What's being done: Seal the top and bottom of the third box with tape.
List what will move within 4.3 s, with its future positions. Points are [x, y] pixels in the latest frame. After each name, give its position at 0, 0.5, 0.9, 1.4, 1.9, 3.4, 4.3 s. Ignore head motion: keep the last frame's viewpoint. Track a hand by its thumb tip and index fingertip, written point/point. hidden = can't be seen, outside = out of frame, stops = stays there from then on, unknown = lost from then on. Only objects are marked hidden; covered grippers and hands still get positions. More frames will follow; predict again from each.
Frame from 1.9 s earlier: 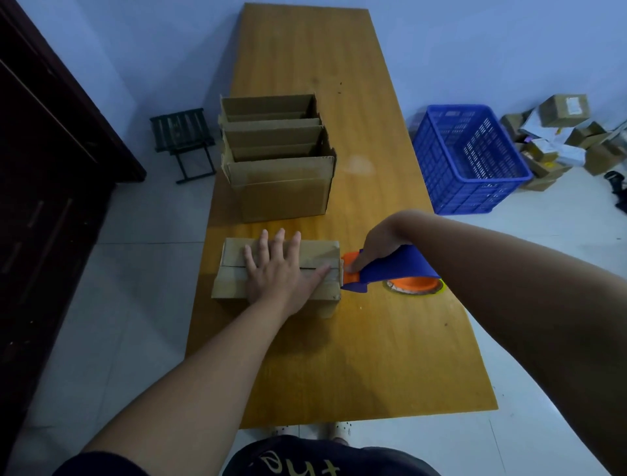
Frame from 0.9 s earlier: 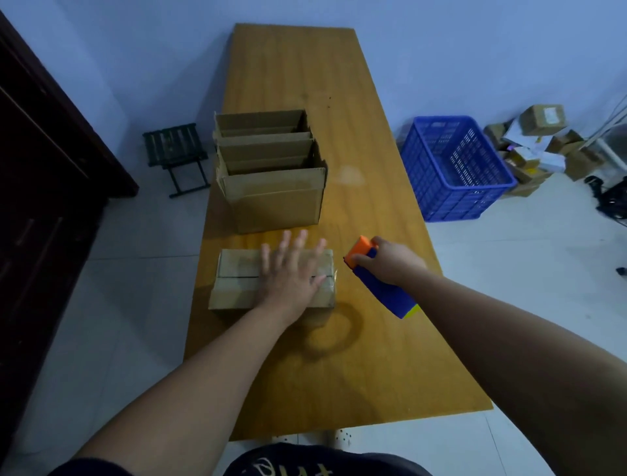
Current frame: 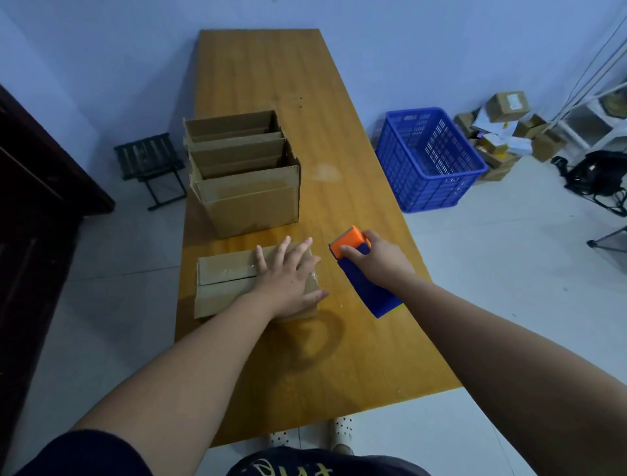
closed cardboard box: [255, 286] [266, 302] [258, 308] [264, 314] [302, 278] [310, 289] [310, 289]
blue and orange tape dispenser: [366, 273] [360, 268] [333, 275] [327, 275] [327, 273] [344, 311] [351, 304]
left hand: [330, 288]/[320, 256] [319, 251]/[288, 225] [266, 292]/[272, 261] [260, 338]/[254, 267] [304, 287]/[286, 257] [284, 269]/[281, 254] [305, 288]/[312, 298]
right hand: [342, 242]/[361, 234] [339, 237]/[352, 224] [310, 250]/[323, 231] [301, 254]/[314, 228] [295, 250]/[303, 224] [308, 307]/[301, 278] [346, 342]/[334, 257]

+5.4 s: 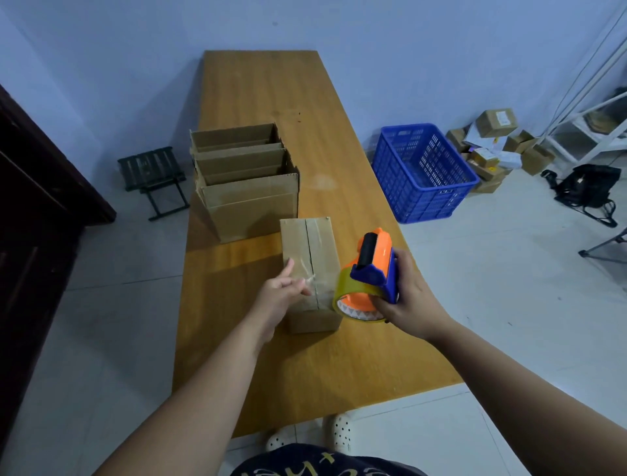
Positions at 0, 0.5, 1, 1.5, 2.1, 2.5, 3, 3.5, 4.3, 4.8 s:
closed cardboard box: [312, 273] [312, 273] [312, 273] [312, 273] [312, 273] [316, 280] [319, 275] [323, 273] [319, 274] [325, 271]
blue and orange tape dispenser: [367, 276] [359, 276] [351, 278] [349, 284] [348, 286] [347, 284] [345, 278] [346, 277] [339, 281] [362, 284]
left hand: [304, 276]/[313, 297] [295, 277]/[303, 296] [280, 295]/[294, 314] [284, 305]/[291, 319] [288, 312]/[292, 324] [290, 313]/[296, 322] [288, 331]/[277, 288] [280, 288]/[297, 259] [297, 290]/[307, 277] [299, 288]/[313, 267]
right hand: [366, 296]/[376, 256] [357, 298]/[361, 254] [355, 300]/[352, 256] [349, 304]/[349, 260] [346, 306]/[347, 263] [346, 304]/[348, 261] [344, 299]/[347, 259] [346, 299]/[347, 257] [345, 307]/[340, 260] [370, 307]/[365, 265]

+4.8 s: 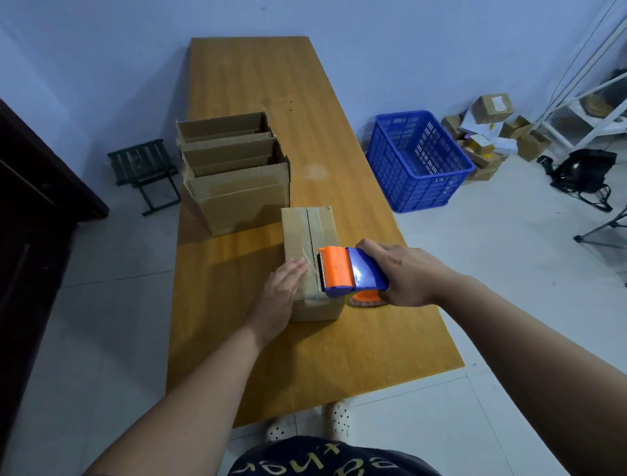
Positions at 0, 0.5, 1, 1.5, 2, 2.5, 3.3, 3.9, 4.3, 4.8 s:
closed cardboard box: [312, 262] [316, 262] [317, 261] [317, 260] [302, 251] stops
blue and orange tape dispenser: [354, 274] [374, 278] [379, 283] [365, 284] [362, 274] [369, 281] [372, 277] [389, 276] [388, 281] [377, 282]
left hand: [291, 279]/[305, 258] [294, 281]/[305, 260] [296, 282]/[306, 261] [324, 262]/[318, 237] [332, 259]/[316, 229] stops
right hand: [362, 297]/[356, 255] [378, 299]/[377, 268] [382, 305]/[384, 277] [372, 293]/[368, 269] [362, 289]/[365, 264] [377, 290]/[377, 272] [366, 268]/[371, 258] [365, 284]/[356, 276] [345, 284]/[368, 282] [339, 282]/[350, 278]

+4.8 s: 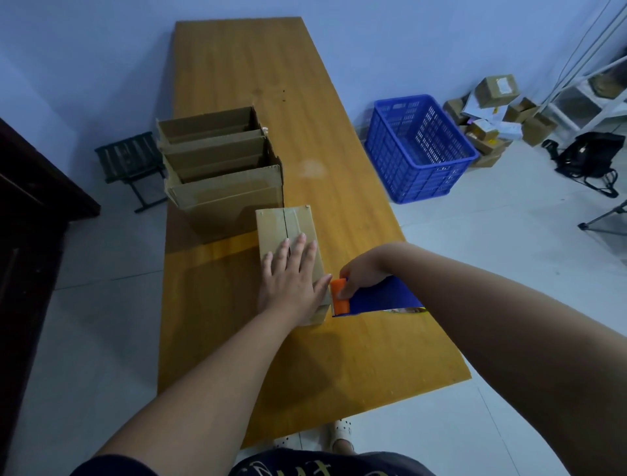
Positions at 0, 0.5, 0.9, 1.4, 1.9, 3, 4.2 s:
closed cardboard box: [293, 265] [292, 266] [293, 264] [294, 263] [294, 264] [290, 271] [285, 276]
blue and orange tape dispenser: [379, 295] [412, 318] [378, 291] [379, 285] [380, 287] [387, 296] [387, 296]
left hand: [329, 270]/[312, 235] [329, 270]/[312, 235] [329, 271]/[313, 236] [329, 271]/[313, 236] [328, 270]/[312, 236] [298, 276]/[278, 241] [259, 316]/[269, 293]
right hand: [337, 297]/[350, 289] [374, 303]/[386, 290] [351, 295]/[356, 265] [346, 291]/[346, 262] [335, 293]/[328, 261] [321, 284]/[323, 265] [331, 299]/[297, 281]

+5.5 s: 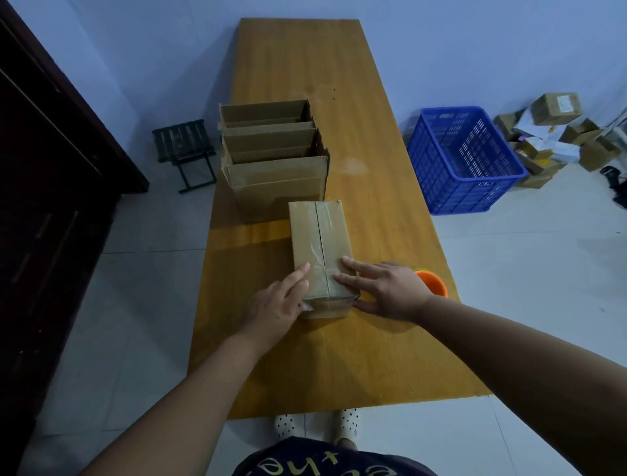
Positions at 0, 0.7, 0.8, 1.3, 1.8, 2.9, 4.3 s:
closed cardboard box: [322, 259] [321, 258] [322, 259] [323, 259] [321, 257] [290, 279] [312, 268]
left hand: [303, 308]/[308, 287] [321, 292]/[315, 266] [317, 298]/[315, 266] [310, 299]/[319, 267] [328, 312]/[320, 283] [317, 288]/[322, 248] [349, 267]/[304, 226]
right hand: [352, 302]/[337, 275] [345, 292]/[336, 262] [344, 294]/[337, 262] [349, 302]/[340, 267] [339, 308]/[343, 270] [353, 279]/[341, 243] [382, 292]/[387, 263]

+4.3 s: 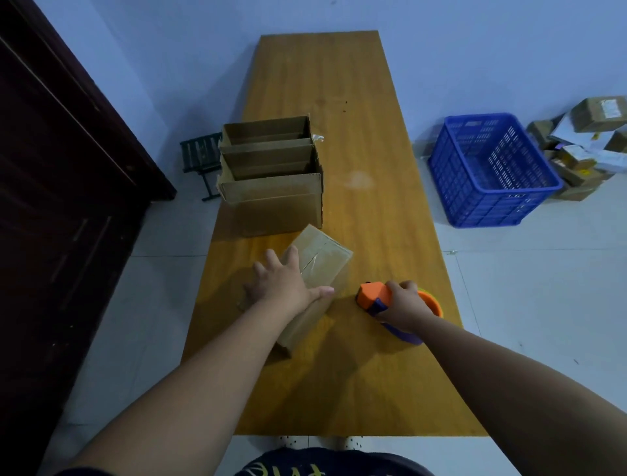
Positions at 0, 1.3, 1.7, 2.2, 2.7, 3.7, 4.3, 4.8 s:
closed cardboard box: [299, 287] [314, 263] stops
blue and orange tape dispenser: [400, 309] [393, 275] [338, 310] [322, 297] [320, 288] [332, 253] [334, 264] [327, 265]
left hand: [333, 289]/[292, 244] [329, 301]/[329, 264] [294, 272]/[310, 264] [304, 269]/[314, 269] [301, 260]/[306, 265] [300, 261]/[308, 273] [287, 270]/[294, 272] [283, 290]/[289, 287]
right hand: [374, 314]/[383, 284] [375, 293]/[377, 252] [344, 309]/[330, 285] [328, 293]/[321, 279] [325, 299]/[317, 259] [358, 268]/[359, 233] [349, 278]/[358, 258] [345, 274]/[351, 246]

